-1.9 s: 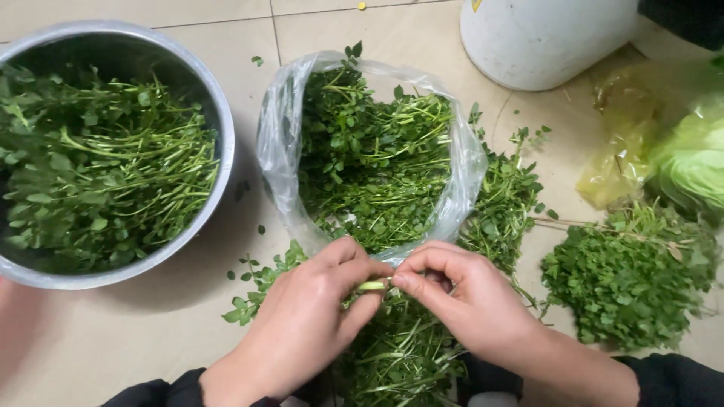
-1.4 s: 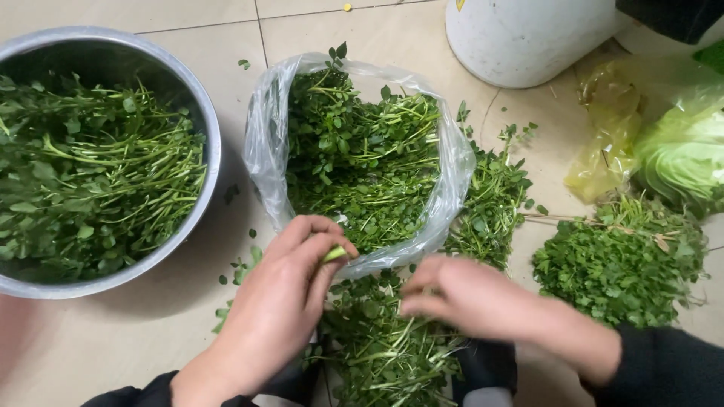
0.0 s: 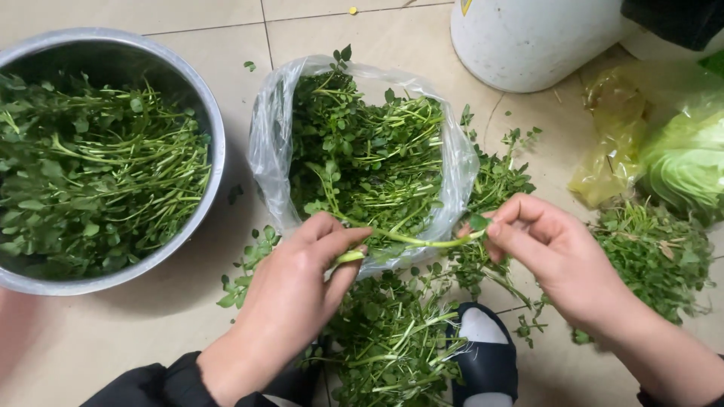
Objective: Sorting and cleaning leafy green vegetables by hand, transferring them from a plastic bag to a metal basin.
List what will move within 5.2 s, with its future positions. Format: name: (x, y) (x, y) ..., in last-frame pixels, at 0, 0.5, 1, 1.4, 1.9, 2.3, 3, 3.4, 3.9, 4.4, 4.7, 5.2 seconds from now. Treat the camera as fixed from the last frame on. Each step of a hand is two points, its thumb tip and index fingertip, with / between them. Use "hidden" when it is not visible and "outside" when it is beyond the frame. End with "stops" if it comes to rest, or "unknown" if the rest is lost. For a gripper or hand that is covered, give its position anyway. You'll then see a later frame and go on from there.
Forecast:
bunch of leafy green stems: (277, 262) (299, 260) (292, 262) (344, 283) (338, 269) (267, 253) (273, 276) (285, 291) (287, 283) (294, 284) (284, 282) (272, 276)
leafy sprig with thick curved stem: (402, 237) (422, 261) (420, 264) (425, 269) (425, 258) (393, 354) hidden hidden hidden hidden hidden hidden
branched leafy green sprig: hidden hidden hidden hidden hidden hidden (380, 201) (382, 205) (396, 220) (391, 202) (386, 201) (340, 245)
left hand: (349, 267)/(369, 231) (375, 276)/(388, 251) (365, 283)/(384, 239) (372, 283)/(398, 266) (370, 263)/(384, 253) (274, 185)/(295, 178) (293, 217)/(312, 233) (318, 252)/(333, 261) (344, 276)/(355, 278) (360, 282)/(359, 286) (376, 278)/(386, 263) (386, 292)/(399, 258)
right hand: (491, 230)/(490, 243) (500, 240)/(502, 255) (494, 250)/(498, 260) (504, 239)/(506, 248) (493, 251)/(501, 260) (456, 337)/(456, 350) (422, 206)/(425, 197) (455, 208)/(447, 208) (466, 229)/(458, 223) (468, 225)/(455, 219) (460, 230)/(448, 227) (420, 276)/(409, 266)

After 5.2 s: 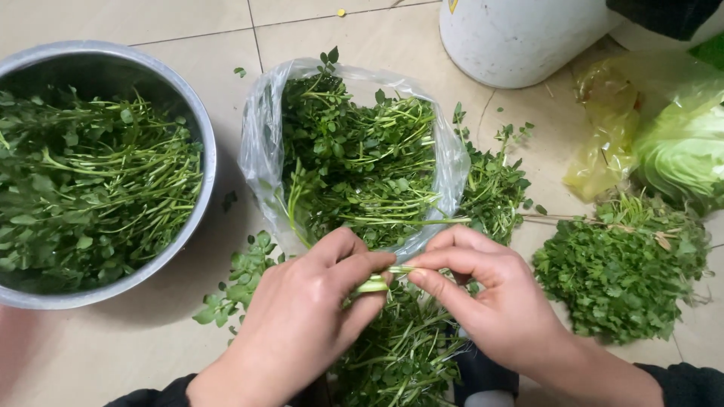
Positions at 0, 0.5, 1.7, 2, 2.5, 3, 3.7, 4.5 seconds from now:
bunch of leafy green stems: (266, 283) (312, 282) (255, 290) (216, 281) outside (50, 144) hidden hidden
branched leafy green sprig: (334, 249) (369, 256) (362, 268) hidden hidden hidden hidden hidden
long leafy green stalk: (407, 222) (407, 222) (407, 222) (407, 222) (407, 222) (407, 222) (386, 216) (398, 249)
left hand: (381, 294)/(393, 260) (373, 264)/(384, 249) (361, 298)/(375, 266) (305, 256)/(318, 231) (84, 138)/(82, 126) (199, 165)/(170, 135) (303, 247)/(305, 229) (399, 277)/(403, 255)
right hand: (414, 276)/(403, 267) (399, 271)/(388, 254) (399, 280)/(388, 276) (398, 292)/(386, 285) (408, 365)/(398, 330) (409, 351)/(414, 345) (449, 233)/(451, 225) (461, 290)/(445, 287)

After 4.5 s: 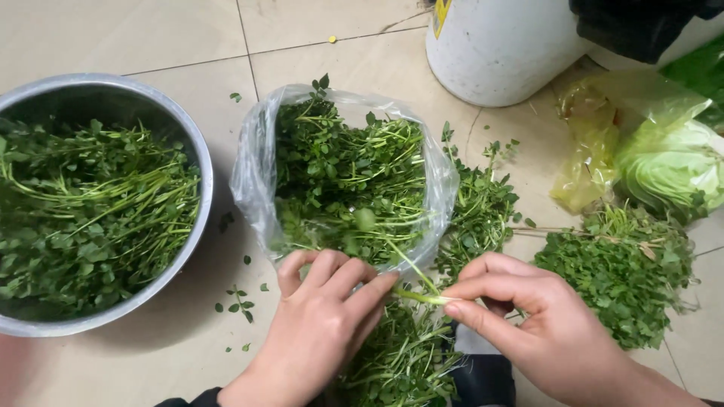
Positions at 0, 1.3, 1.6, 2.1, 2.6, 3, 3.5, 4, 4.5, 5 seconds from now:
long leafy green stalk: (379, 277) (230, 241) (200, 272) (215, 298) (236, 298) (229, 282) (246, 284) (171, 204) (213, 271) (241, 281)
bushy leafy green sprig: hidden (382, 218) (382, 221) (369, 211) (372, 222) (367, 255) (381, 268) (391, 246) (391, 251) (388, 259)
left hand: (389, 296)/(393, 275) (302, 248)/(319, 233) (329, 277)/(340, 265) (355, 301)/(359, 289) (357, 293)/(356, 283) (345, 274)/(348, 248) (351, 271)/(357, 255) (102, 144)/(123, 150) (335, 273)/(340, 249) (343, 272)/(353, 256)
right hand: (449, 308)/(435, 305) (421, 230)/(422, 214) (425, 232)/(426, 215) (430, 209)/(428, 213) (436, 235)/(430, 238) (427, 265)/(416, 264) (426, 280)/(417, 279) (460, 265)/(450, 267) (460, 272)/(449, 277) (449, 280)/(436, 284)

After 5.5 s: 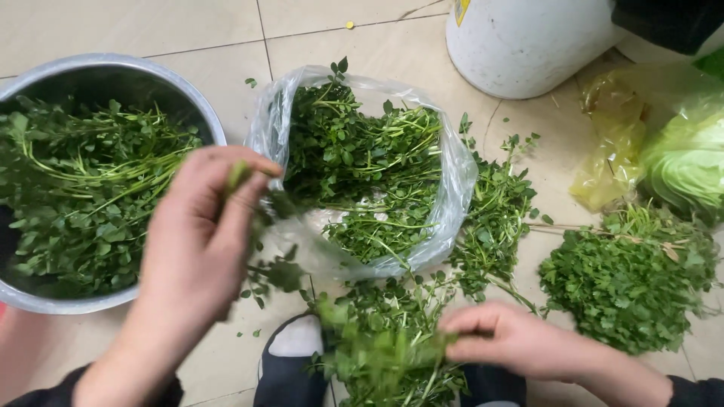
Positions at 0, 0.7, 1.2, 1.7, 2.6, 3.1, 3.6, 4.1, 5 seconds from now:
long leafy green stalk: (260, 232) (280, 276) (294, 278) (284, 268) (235, 308) (249, 258) (247, 278) (250, 267) (258, 267)
small leafy green sprig: (379, 243) (387, 263) (374, 302) (335, 275) hidden hidden hidden hidden hidden
thin leafy green sprig: hidden hidden hidden hidden (379, 207) (379, 207) (378, 207) (389, 202) (361, 294)
left hand: (259, 183)/(280, 178) (380, 288)/(374, 267) (391, 328)/(397, 305) (306, 225)/(330, 227) (319, 305)/(323, 258) (333, 254)/(341, 240) (337, 275)/(341, 264) (337, 273)/(348, 250) (288, 286)/(322, 260)
right hand: (445, 355)/(437, 359) (417, 305)/(415, 310) (407, 319)/(406, 325) (423, 370)/(427, 357) (428, 232)/(429, 237) (452, 222)/(446, 221) (425, 230)/(423, 226) (444, 217)/(444, 213) (395, 353)/(390, 332)

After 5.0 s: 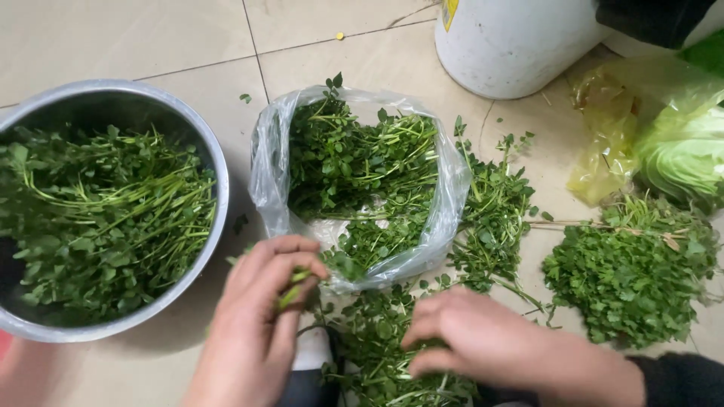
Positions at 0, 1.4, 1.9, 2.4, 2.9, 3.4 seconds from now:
long leafy green stalk: (266, 288) (223, 355) (214, 368) (219, 370) (231, 379) (241, 362)
thin leafy green sprig: hidden hidden hidden (373, 232) (375, 225) (387, 245)
left hand: (297, 304)/(329, 277) (289, 328)/(303, 290) (274, 322)/(284, 289) (278, 326)/(295, 284) (306, 331)/(317, 300) (331, 314)/(326, 306)
right hand: (406, 364)/(400, 342) (405, 222)/(404, 219) (421, 226)/(415, 228) (411, 225)/(411, 218) (428, 225)/(421, 225) (435, 242)/(436, 229)

